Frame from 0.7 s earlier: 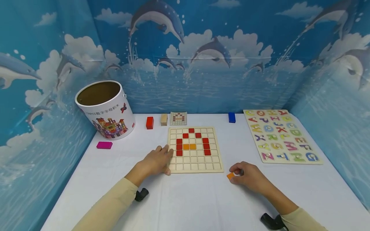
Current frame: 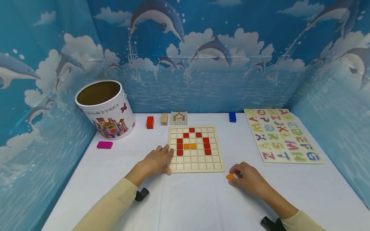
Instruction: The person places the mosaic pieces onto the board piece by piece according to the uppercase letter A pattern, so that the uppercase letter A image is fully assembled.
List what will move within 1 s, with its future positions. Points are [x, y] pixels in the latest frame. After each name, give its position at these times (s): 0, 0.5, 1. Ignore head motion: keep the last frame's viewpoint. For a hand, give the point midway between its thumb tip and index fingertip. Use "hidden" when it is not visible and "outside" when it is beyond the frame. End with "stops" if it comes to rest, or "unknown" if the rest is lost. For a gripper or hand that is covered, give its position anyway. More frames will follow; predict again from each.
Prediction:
orange square mosaic tile: [230, 177] [231, 164] [217, 133]
right hand: [235, 178] [232, 163] [225, 133]

